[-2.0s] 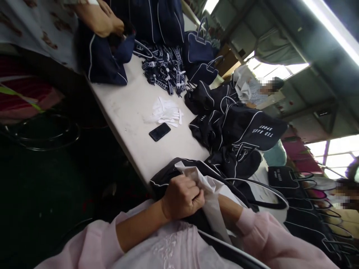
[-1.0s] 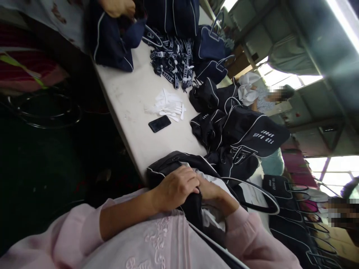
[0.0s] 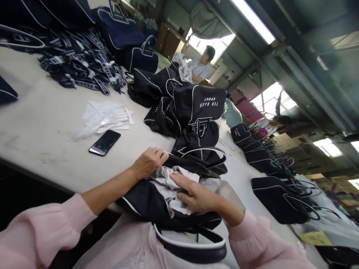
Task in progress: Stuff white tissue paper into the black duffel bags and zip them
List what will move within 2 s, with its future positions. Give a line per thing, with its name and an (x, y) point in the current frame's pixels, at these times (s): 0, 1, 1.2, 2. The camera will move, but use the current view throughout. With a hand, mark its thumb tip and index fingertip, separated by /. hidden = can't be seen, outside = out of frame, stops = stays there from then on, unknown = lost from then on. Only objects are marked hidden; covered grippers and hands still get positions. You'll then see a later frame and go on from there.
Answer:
black duffel bag with white piping: (171, 193) (168, 200) (168, 189) (163, 198)
crumpled white tissue paper: (178, 187) (196, 190) (195, 191) (187, 195)
left hand: (162, 155)/(164, 155) (177, 174)/(176, 181) (172, 163)/(171, 169) (146, 179)/(135, 192)
right hand: (180, 197)/(170, 176) (173, 193)/(165, 187) unknown

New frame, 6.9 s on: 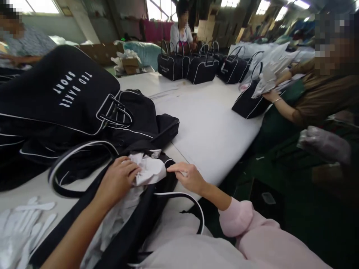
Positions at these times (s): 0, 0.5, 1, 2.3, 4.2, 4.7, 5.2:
black duffel bag with white piping: (121, 217) (133, 211) (137, 206) (150, 193) (108, 246) (120, 223) (100, 256)
crumpled white tissue paper: (129, 191) (134, 180) (125, 189) (142, 177) hidden hidden (94, 266)
left hand: (143, 170)/(143, 172) (162, 175)/(168, 166) (163, 177)/(163, 183) (168, 183)/(162, 190) (74, 244)/(84, 241) outside/(73, 258) outside/(60, 266)
right hand: (175, 173)/(167, 171) (162, 160)/(164, 164) (164, 170)/(168, 170) (160, 151)/(171, 158) unknown

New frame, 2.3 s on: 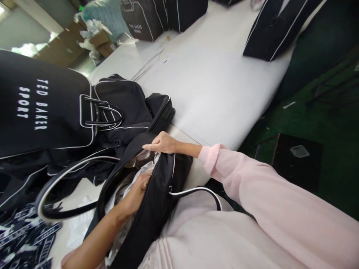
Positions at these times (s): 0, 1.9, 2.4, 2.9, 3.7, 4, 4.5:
black duffel bag with white piping: (143, 200) (122, 249) (137, 218) (126, 248) (124, 252) (119, 250) (124, 239)
crumpled white tissue paper: (130, 187) hidden hidden (120, 260) (137, 236) (121, 248) (110, 230)
left hand: (162, 182)/(159, 190) (96, 250)/(104, 246) (113, 256)/(119, 238) (107, 266)/(110, 246) (106, 264)/outside outside/(100, 260) outside/(111, 262)

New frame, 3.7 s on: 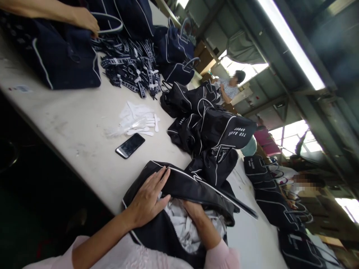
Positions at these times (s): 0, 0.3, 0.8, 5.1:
black duffel bag with white piping: (177, 211) (183, 211) (181, 207) (182, 203)
crumpled white tissue paper: (185, 223) (189, 214) (214, 213) hidden
left hand: (168, 191)/(170, 168) (158, 180)/(158, 173) (151, 187)/(145, 176) (189, 200)/(189, 195)
right hand: (173, 187)/(166, 176) (183, 190)/(180, 183) (168, 194)/(158, 192) (226, 220)/(226, 223)

